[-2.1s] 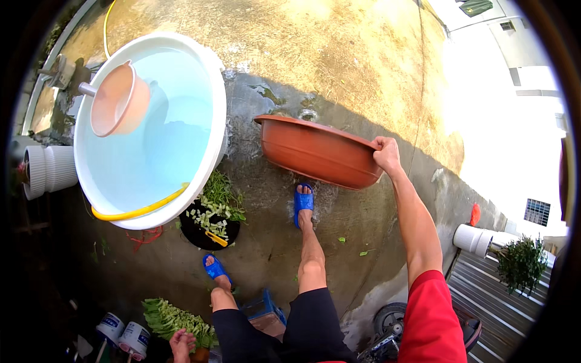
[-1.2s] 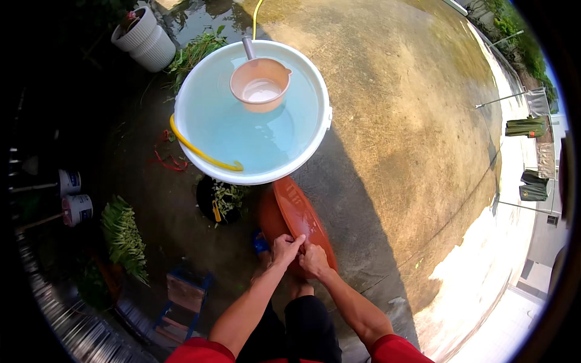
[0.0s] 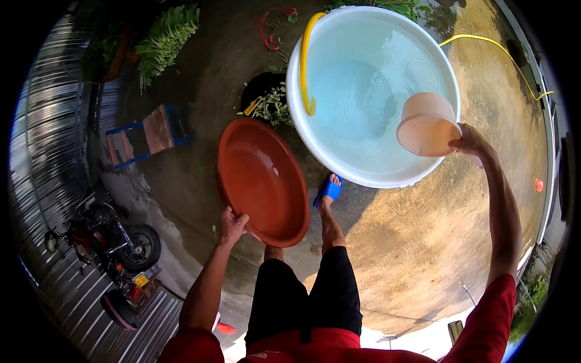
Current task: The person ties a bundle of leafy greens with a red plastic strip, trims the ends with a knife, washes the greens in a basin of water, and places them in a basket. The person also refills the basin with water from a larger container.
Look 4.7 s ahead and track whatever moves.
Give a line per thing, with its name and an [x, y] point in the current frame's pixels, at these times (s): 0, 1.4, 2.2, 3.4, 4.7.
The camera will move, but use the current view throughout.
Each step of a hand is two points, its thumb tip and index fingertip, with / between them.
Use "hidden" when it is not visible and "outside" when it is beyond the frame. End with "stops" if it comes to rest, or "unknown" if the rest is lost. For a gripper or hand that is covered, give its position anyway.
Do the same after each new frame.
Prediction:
red-brown plastic basin: [263, 181] [266, 187] [271, 191] [258, 178] [268, 172]
pink plastic water dipper: [428, 125] [289, 174] [371, 112] [336, 172] [350, 134]
left hand: [246, 216]/[242, 210] [253, 216]/[248, 205] [253, 223]/[250, 215] [234, 209]/[228, 198] [270, 312]/[266, 305]
right hand: [453, 138]/[456, 130] [307, 203]/[340, 174] [383, 134]/[382, 143] [362, 201]/[366, 200] [366, 158]/[373, 173]

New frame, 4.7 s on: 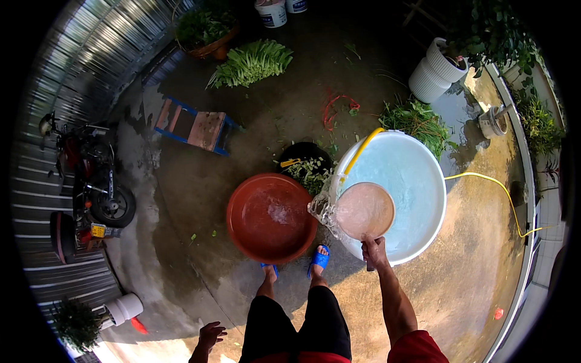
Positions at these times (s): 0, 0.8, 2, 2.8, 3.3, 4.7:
pink plastic water dipper: [365, 211] [327, 216] [357, 214] [354, 206] [379, 198] [353, 205]
left hand: [221, 329]/[219, 322] [236, 336]/[234, 331] [240, 331]/[237, 324] [236, 332]/[233, 327] [225, 343]/[222, 336] [232, 332]/[231, 326]
right hand: [365, 234]/[365, 246] [346, 246]/[349, 238] [363, 242]/[368, 251] [372, 235]/[375, 231] [377, 217]/[376, 228] [368, 237]/[373, 228]

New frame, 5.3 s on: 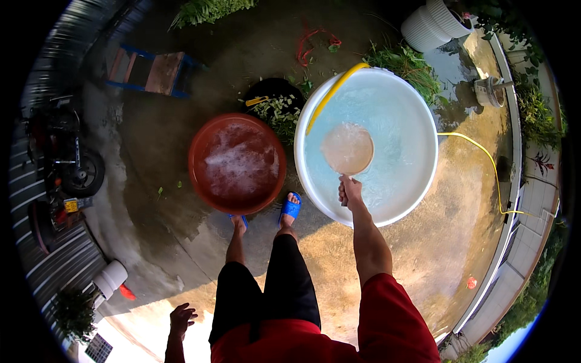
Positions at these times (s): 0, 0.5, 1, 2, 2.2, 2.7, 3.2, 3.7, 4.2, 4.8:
pink plastic water dipper: [348, 150] [342, 161] [305, 156] [352, 158] [352, 152] [341, 149] [336, 142] [365, 152] [354, 151] [305, 161]
left hand: [191, 311]/[188, 303] [212, 295]/[209, 287] [214, 296]/[212, 289] [189, 310]/[187, 303] [197, 306]/[195, 299] [216, 298]/[214, 290] [203, 294]/[201, 287] [196, 307]/[194, 296] [208, 291]/[206, 283] [204, 296]/[203, 289]
right hand: [342, 177]/[345, 184] [348, 204]/[349, 208] [320, 211]/[325, 208] [345, 186]/[348, 192] [347, 192]/[348, 197] [344, 201]/[349, 203] [349, 184]/[356, 176] [361, 172]/[360, 184] [353, 186]/[354, 199] [314, 209]/[323, 211]

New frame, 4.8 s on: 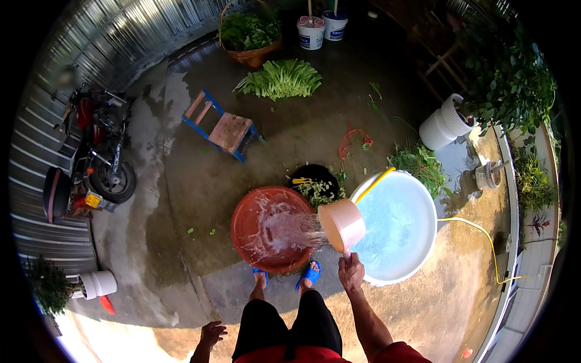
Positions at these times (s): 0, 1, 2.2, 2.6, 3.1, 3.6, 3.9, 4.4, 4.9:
pink plastic water dipper: [341, 225] [376, 225] [390, 210] [375, 221] [368, 224] [361, 226] [349, 224] [391, 223] [371, 221]
left hand: [223, 328]/[221, 322] [217, 331]/[214, 325] [218, 333]/[217, 328] [214, 337]/[211, 331] [224, 332]/[223, 326] [221, 334]/[220, 328] [228, 329]/[227, 323] [212, 335]/[209, 330] [218, 336]/[216, 331]
right hand: [343, 259]/[349, 261] [374, 240]/[368, 251] [382, 239]/[386, 239] [373, 233]/[369, 243] [366, 248]/[364, 258] [354, 258]/[355, 264] [353, 258]/[358, 254] [383, 241]/[387, 246] [369, 241]/[364, 252]

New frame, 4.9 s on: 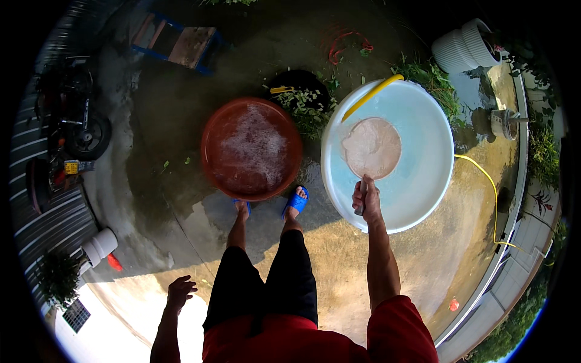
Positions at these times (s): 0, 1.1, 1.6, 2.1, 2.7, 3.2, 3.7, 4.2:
pink plastic water dipper: [372, 148] [365, 157] [382, 147] [373, 151] [375, 155] [422, 173] [403, 171] [403, 171]
left hand: [191, 285]/[190, 277] [193, 268]/[193, 260] [188, 286]/[186, 278] [200, 284]/[200, 276] [177, 287]/[177, 280] [138, 236]/[139, 230] [119, 193]/[122, 186] [106, 127]/[112, 123]
right hand: [367, 175]/[359, 188] [360, 199]/[367, 198] [373, 163]/[372, 175] [370, 184]/[367, 199] [345, 210]/[347, 221] [365, 225]/[365, 227] [311, 226]/[327, 226] [188, 190]/[195, 190]

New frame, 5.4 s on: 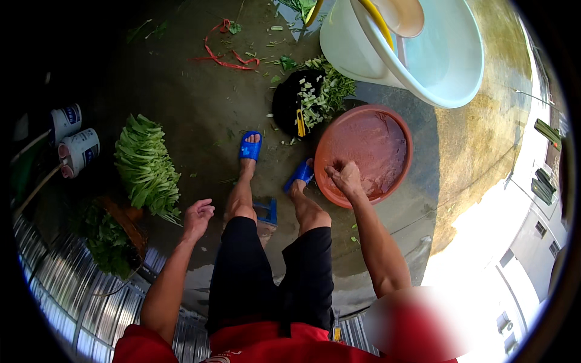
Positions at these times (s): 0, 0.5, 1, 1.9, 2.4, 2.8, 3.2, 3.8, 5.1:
yellow-handled knife: [300, 123] [299, 99] [291, 150] [292, 128] stops
red plastic strip: [225, 53] [225, 53] [225, 53] [225, 53] [225, 53] [225, 53] [225, 53] [222, 31] [253, 90]
pile of chopped green trimmings: [323, 93] [323, 93] [329, 75] [333, 71] stops
left hand: [211, 211]/[211, 200] [272, 107]/[272, 87] [327, 83]/[324, 61] [290, 106]/[300, 95] [306, 51]/[305, 36] [295, 85]/[298, 82] [272, 75]/[268, 72] [240, 44]/[238, 41] [202, 66]/[206, 63]
right hand: [329, 168]/[333, 169] [295, 111]/[302, 109] [294, 161]/[297, 160] [362, 162]/[359, 157] [359, 141]/[360, 133] [347, 130]/[336, 119] [299, 131]/[301, 125] [285, 127]/[285, 123] [287, 129]/[291, 128]

